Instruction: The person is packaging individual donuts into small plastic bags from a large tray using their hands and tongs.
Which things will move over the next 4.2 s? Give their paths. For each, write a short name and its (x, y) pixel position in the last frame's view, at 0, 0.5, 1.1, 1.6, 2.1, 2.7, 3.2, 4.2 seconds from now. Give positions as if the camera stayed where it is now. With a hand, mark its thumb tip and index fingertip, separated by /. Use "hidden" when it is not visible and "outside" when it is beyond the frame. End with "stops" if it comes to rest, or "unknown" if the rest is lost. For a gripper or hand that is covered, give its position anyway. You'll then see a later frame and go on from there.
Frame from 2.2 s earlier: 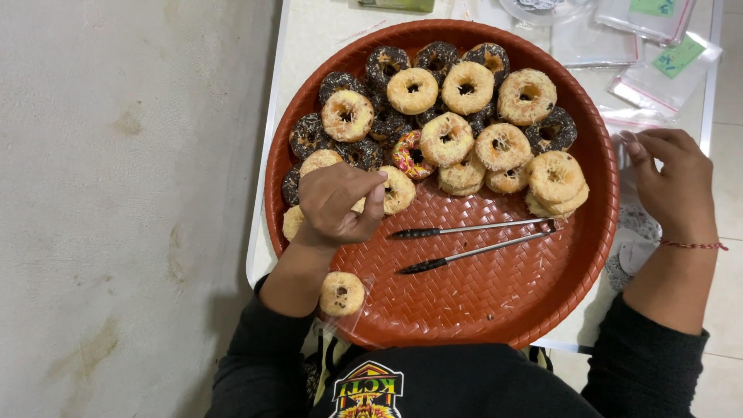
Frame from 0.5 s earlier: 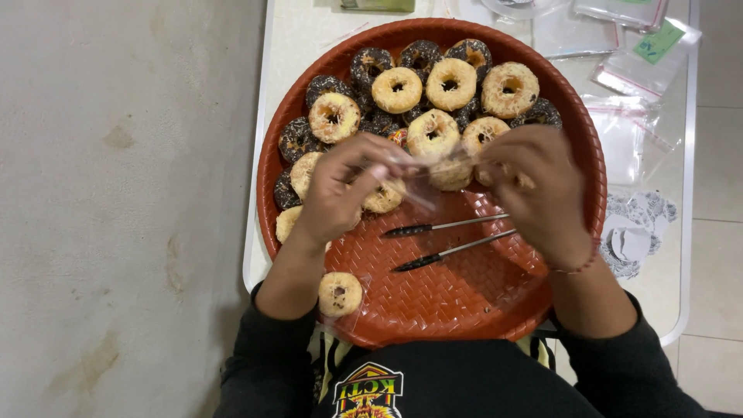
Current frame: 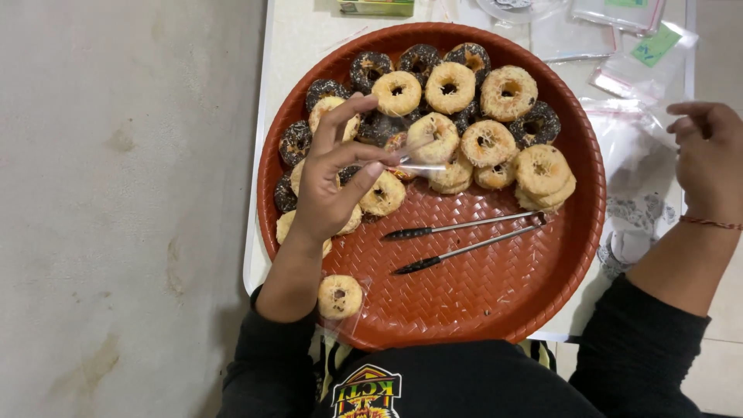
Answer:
clear plastic bag: (409, 149) (402, 144) (417, 176) (408, 203) (397, 220) (423, 226) (412, 203) (414, 186)
left hand: (381, 163)/(395, 160) (384, 159)/(393, 157) (402, 177)/(400, 178) (415, 189)/(413, 189) (414, 196)/(420, 193) (412, 175)/(417, 175) (401, 167)/(409, 152) (435, 220)/(424, 150)
right hand: (689, 123)/(672, 111) (663, 122)/(687, 102) (465, 181)/(474, 130) (447, 188)/(433, 188) (442, 204)/(427, 209) (424, 225)/(425, 218) (414, 206)/(415, 198) (413, 216)/(407, 194)

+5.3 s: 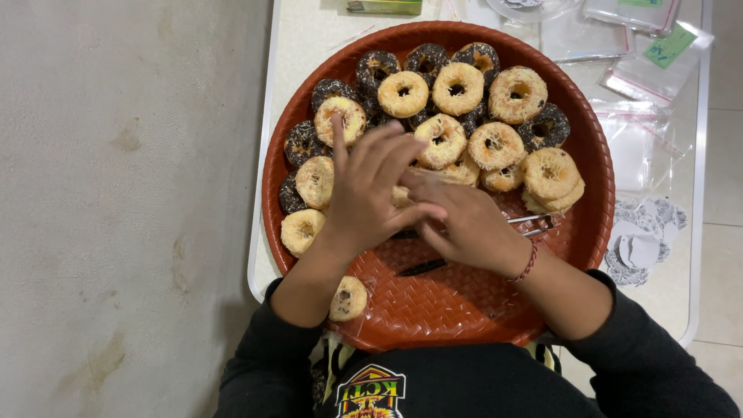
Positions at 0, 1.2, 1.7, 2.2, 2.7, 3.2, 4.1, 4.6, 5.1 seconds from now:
clear plastic bag: (420, 182) (410, 175) (358, 149) (342, 141) (334, 144) (333, 142) (318, 137) (321, 141) (325, 143)
black-tipped metal tongs: (470, 239) (470, 239) (470, 239) (459, 240) (465, 239) (449, 230) (455, 194) stops
pale cheese-topped donut: (383, 192) (383, 192) (383, 192) (383, 192) (383, 192) (383, 192) (388, 161) stops
left hand: (448, 217)/(428, 143) (397, 171)/(388, 117) (333, 135)/(325, 101) (299, 131)/(305, 100) (292, 133)/(297, 103) (289, 131)/(295, 103) (272, 123)/(276, 104) (290, 125)/(287, 102) (306, 130)/(300, 100)
right hand: (412, 218)/(405, 196) (407, 220)/(391, 167) (446, 229)/(434, 205) (473, 260)/(463, 226) (470, 267)/(481, 230) (454, 257)/(465, 220) (479, 229)/(477, 188) (475, 230)/(472, 191) (477, 231)/(471, 196)

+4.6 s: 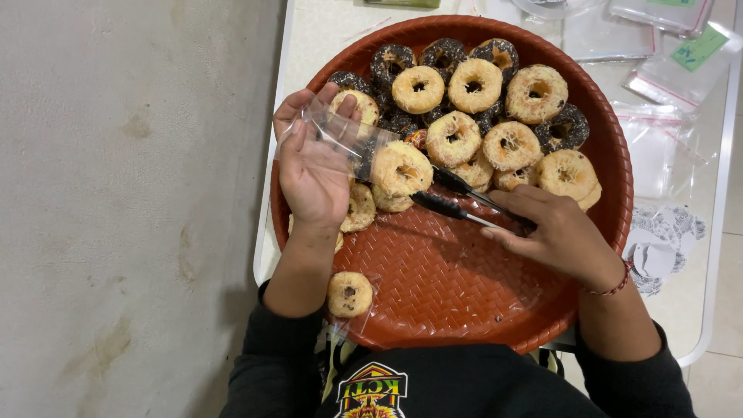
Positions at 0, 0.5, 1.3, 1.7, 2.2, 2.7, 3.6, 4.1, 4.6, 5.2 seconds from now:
clear plastic bag: (337, 142) (340, 144) (365, 142) (369, 143) (374, 146) (374, 137) (368, 119) (384, 127) (401, 129) (402, 129)
black-tipped metal tongs: (474, 204) (478, 207) (479, 204) (482, 201) (480, 202) (483, 196) (490, 198) (493, 206) stops
pale cheese-topped donut: (402, 170) (404, 167) (410, 153) (409, 154) (407, 156) (410, 150) (390, 129) (407, 142) (415, 141) (415, 141)
left hand: (306, 125)/(303, 100) (322, 131)/(317, 100) (347, 136)/(324, 101) (352, 138)/(333, 100) (359, 140)/(339, 99) (367, 137)/(342, 93) (375, 140)/(341, 96) (393, 150)/(364, 102) (397, 154)/(374, 106) (397, 151)/(375, 105)
right hand: (488, 237)/(487, 197) (490, 239)/(485, 203) (488, 231)/(487, 199) (488, 226)/(484, 196) (487, 228)/(486, 194) (490, 222)/(496, 187) (498, 225)/(487, 196) stops

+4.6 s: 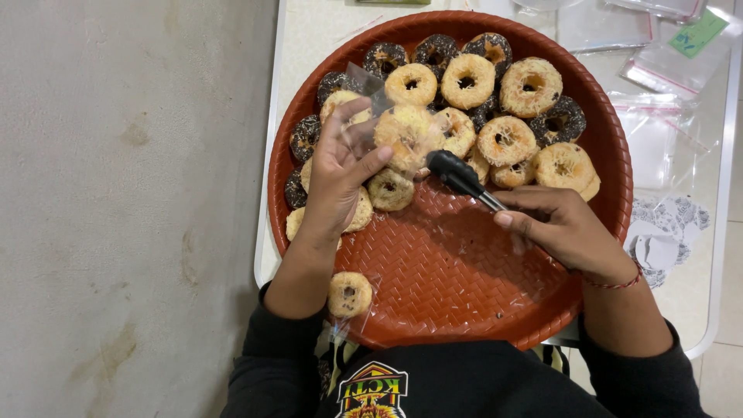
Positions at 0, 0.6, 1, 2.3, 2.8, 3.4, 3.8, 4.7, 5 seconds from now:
clear plastic bag: (392, 125) (394, 126) (395, 128) (395, 127) (396, 130) (399, 130) (393, 136) (396, 139) (399, 142)
black-tipped metal tongs: (485, 197) (485, 196) (485, 197) (478, 182) stops
left hand: (389, 151)/(365, 104) (389, 148)/(366, 102) (393, 151)/(372, 104) (395, 146)/(365, 99) (397, 148)/(365, 96) (397, 145)/(365, 92) (376, 142)/(375, 113) (385, 144)/(376, 110) (389, 146)/(380, 112)
right hand: (498, 222)/(480, 202) (498, 221)/(481, 200) (498, 221)/(481, 200) (492, 209)/(498, 180) stops

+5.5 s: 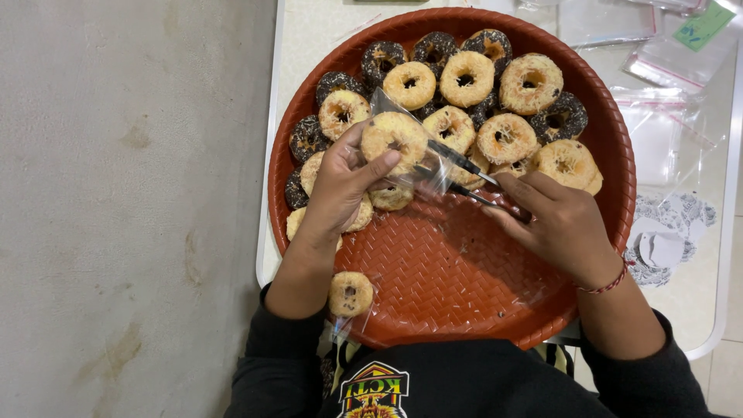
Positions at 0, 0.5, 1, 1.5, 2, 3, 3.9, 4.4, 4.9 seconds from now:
clear plastic bag: (401, 145) (386, 137) (401, 145) (402, 145) (359, 121) (424, 206) (372, 275) (353, 276) (353, 279)
black-tipped metal tongs: (476, 185) (479, 183) (474, 186) (473, 186) (475, 237) stops
pale cheese-topped donut: (394, 144) (377, 134) (390, 141) (391, 142) (345, 117) (420, 194) (369, 273) (350, 275) (352, 277)
left hand: (395, 156)/(388, 118) (375, 144)/(363, 111) (384, 151)/(375, 116) (397, 160)/(388, 121) (350, 131)/(333, 101) (417, 203)/(421, 138) (339, 147)/(379, 142) stops
right hand: (491, 208)/(496, 180) (492, 203)/(499, 177) (494, 205)/(496, 185) (492, 205)/(497, 187) (478, 256)/(474, 218) (470, 216)/(467, 175) (392, 282)/(393, 273) (373, 296)/(371, 285) (487, 240)/(463, 237)

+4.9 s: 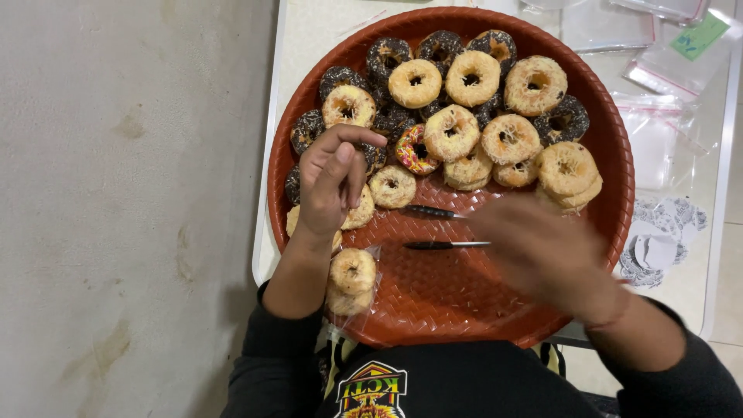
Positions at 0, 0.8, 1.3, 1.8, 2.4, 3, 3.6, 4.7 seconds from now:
clear plastic bag: hidden (660, 137) (665, 141) (580, 166) (425, 211) (417, 184) (437, 182) (406, 251)
left hand: (348, 145)/(381, 138) (354, 150)/(384, 146) (355, 144)/(383, 138) (384, 162)/(393, 132) (420, 244)/(438, 176) (413, 175)/(419, 174) (419, 177)/(411, 170) (416, 222)/(439, 197)
right hand: (491, 237)/(468, 234) (659, 145)/(697, 124) (695, 114)/(688, 109) unknown

